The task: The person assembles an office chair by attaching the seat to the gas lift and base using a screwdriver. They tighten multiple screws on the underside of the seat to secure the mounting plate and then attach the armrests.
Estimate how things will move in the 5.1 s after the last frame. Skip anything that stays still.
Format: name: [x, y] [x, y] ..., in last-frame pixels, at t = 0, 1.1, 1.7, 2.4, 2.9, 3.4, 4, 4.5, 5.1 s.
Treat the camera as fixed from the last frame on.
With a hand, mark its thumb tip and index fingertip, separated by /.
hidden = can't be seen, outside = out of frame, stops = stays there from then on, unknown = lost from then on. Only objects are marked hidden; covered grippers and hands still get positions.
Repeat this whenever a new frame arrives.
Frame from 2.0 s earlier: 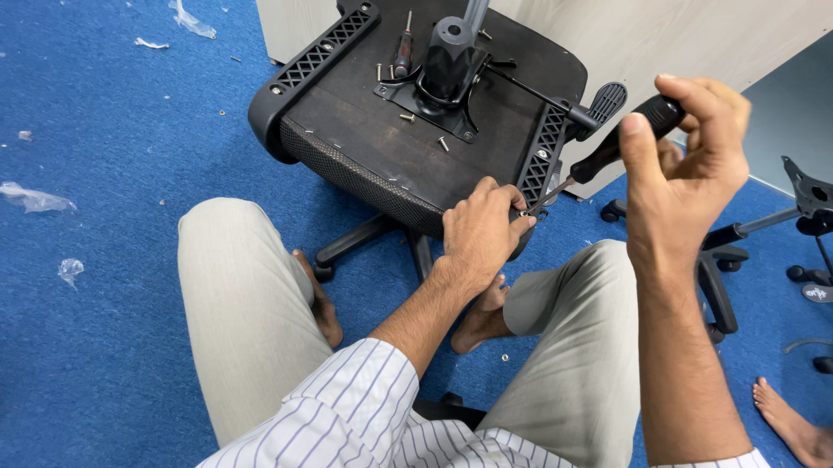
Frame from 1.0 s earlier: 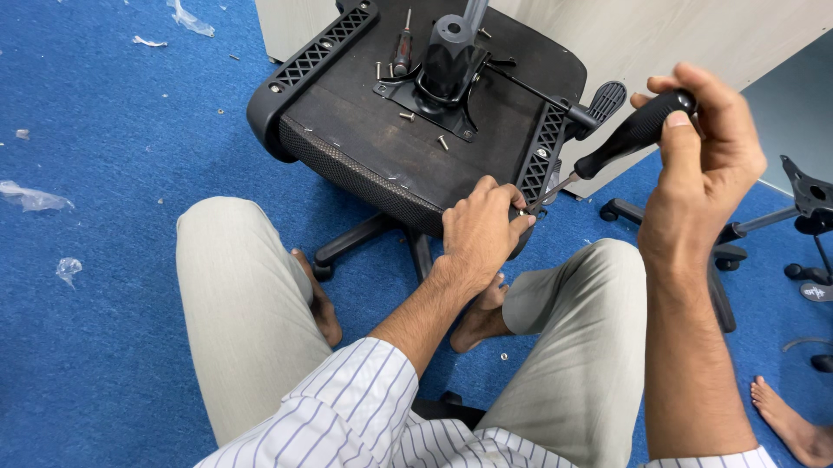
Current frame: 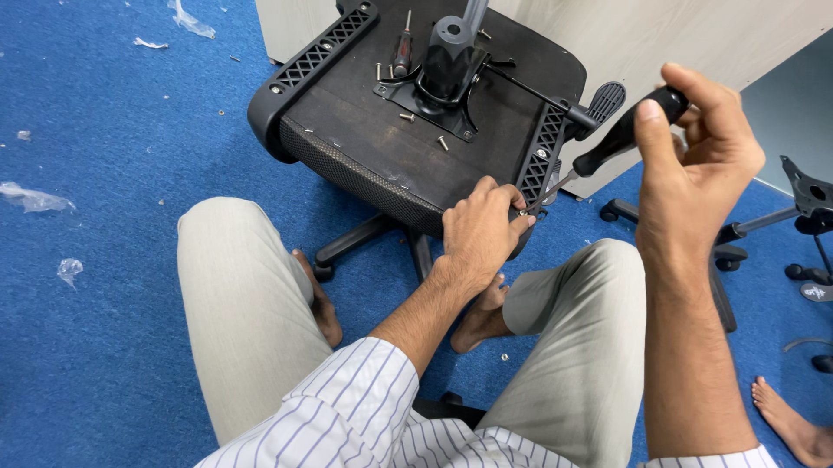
large black-handled screwdriver: [609, 146] [611, 149] [611, 147] [636, 147] [594, 272] [651, 176] [610, 164] [610, 162] [604, 160]
right hand: [648, 109]/[666, 73] [655, 101]/[664, 71] [672, 113]/[676, 78] [680, 121]/[709, 82] [547, 195]/[548, 198] [772, 99]/[710, 141] [708, 89]/[652, 127] [709, 94]/[656, 123] [699, 100]/[646, 121]

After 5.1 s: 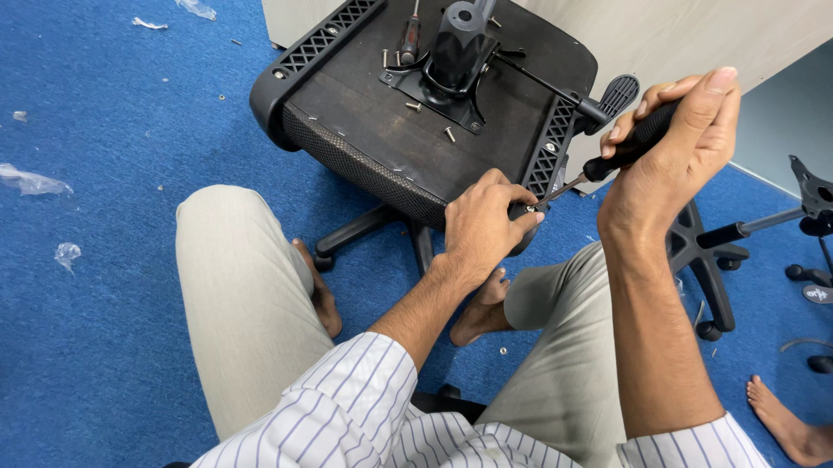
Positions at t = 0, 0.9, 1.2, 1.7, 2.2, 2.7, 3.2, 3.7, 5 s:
right hand: [721, 95]/[662, 116] [739, 105]/[674, 123] [732, 103]/[670, 119] [718, 95]/[679, 101] [691, 86]/[682, 64] [659, 100]/[688, 71] [668, 110]/[685, 77] [670, 103]/[684, 74] [651, 112]/[674, 69]

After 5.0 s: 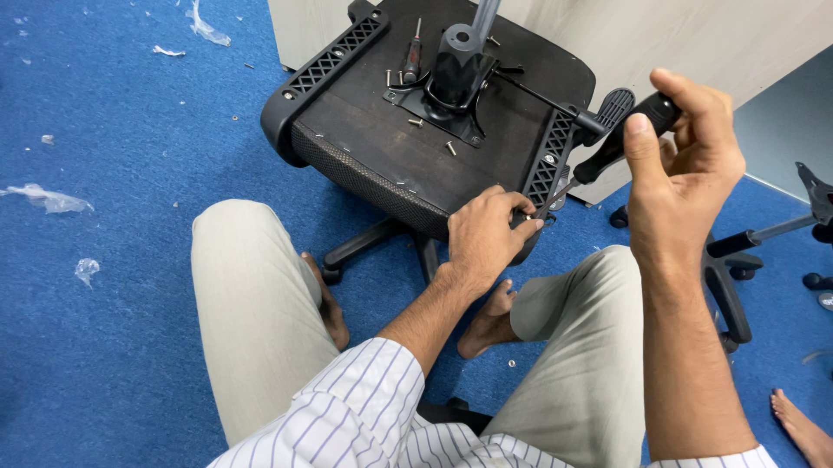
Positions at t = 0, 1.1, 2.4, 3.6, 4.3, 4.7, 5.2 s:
large black-handled screwdriver: [609, 151] [612, 152] [607, 146] [607, 143] [648, 155] [606, 270] [598, 264]
right hand: [639, 122]/[658, 81] [650, 86]/[662, 64] [659, 98]/[662, 68] [657, 111]/[669, 71] [699, 120]/[708, 72] [549, 208]/[548, 208] [528, 219]/[541, 228]

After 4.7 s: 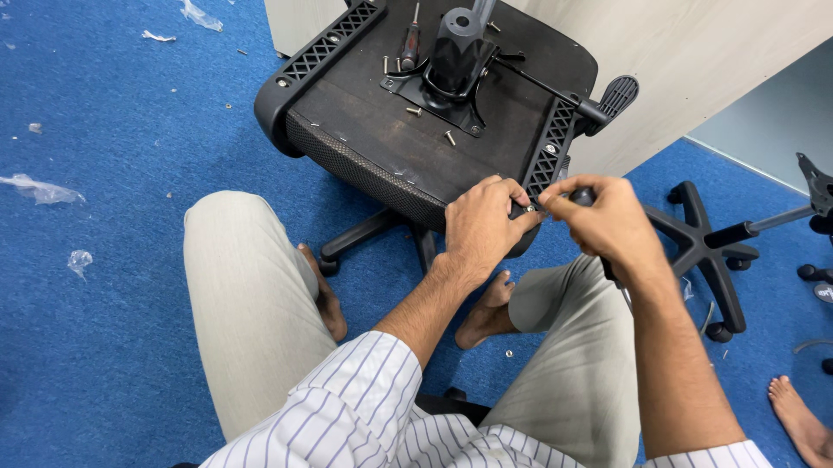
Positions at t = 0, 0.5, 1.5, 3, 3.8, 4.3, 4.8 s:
large black-handled screwdriver: [607, 264] [598, 258] [552, 220] [630, 81] [627, 83] [617, 80] [614, 79]
long silver screw: [530, 208] [525, 209] [482, 171] [446, 172] stops
left hand: [542, 220]/[520, 207] [539, 232]/[518, 199] [502, 193]/[481, 159] [552, 168]/[545, 147] stops
right hand: [550, 200]/[548, 200] [528, 211]/[541, 220] [493, 167]/[497, 166] [694, 1]/[686, 10] [656, 19]/[677, 6] [655, 45]/[660, 8] [629, 35]/[648, 6]

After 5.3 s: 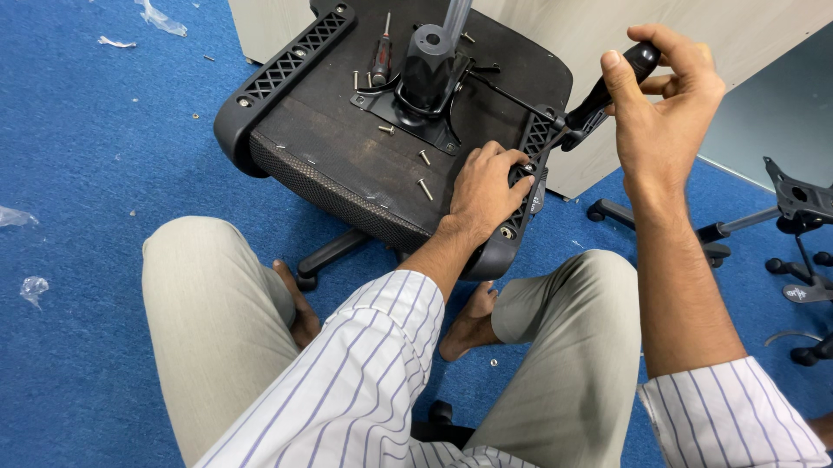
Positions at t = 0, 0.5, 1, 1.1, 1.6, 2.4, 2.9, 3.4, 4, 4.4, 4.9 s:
right hand: [609, 55]/[627, 33] [611, 57]/[631, 35] [606, 55]/[614, 28] [605, 45]/[625, 20] [624, 36]/[629, 5] [640, 38]/[644, 16] [642, 49]/[642, 13] [625, 52]/[637, 17] [608, 67]/[630, 17] [599, 64]/[627, 23] [599, 53]/[614, 23]

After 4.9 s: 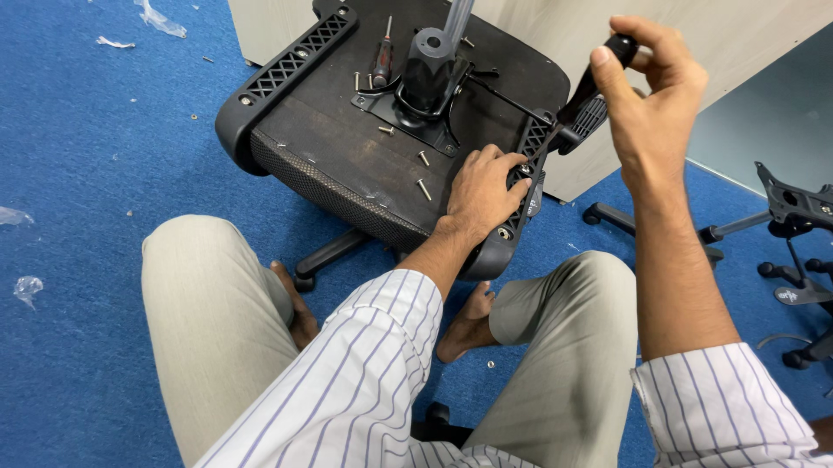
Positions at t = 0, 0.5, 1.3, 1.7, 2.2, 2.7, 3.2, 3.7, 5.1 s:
right hand: [598, 59]/[613, 29] [598, 58]/[623, 17] [599, 52]/[628, 22] [590, 55]/[619, 21] [593, 54]/[613, 15] [577, 55]/[587, 26] [622, 51]/[629, 17] [612, 51]/[610, 21] [603, 75]/[637, 30]

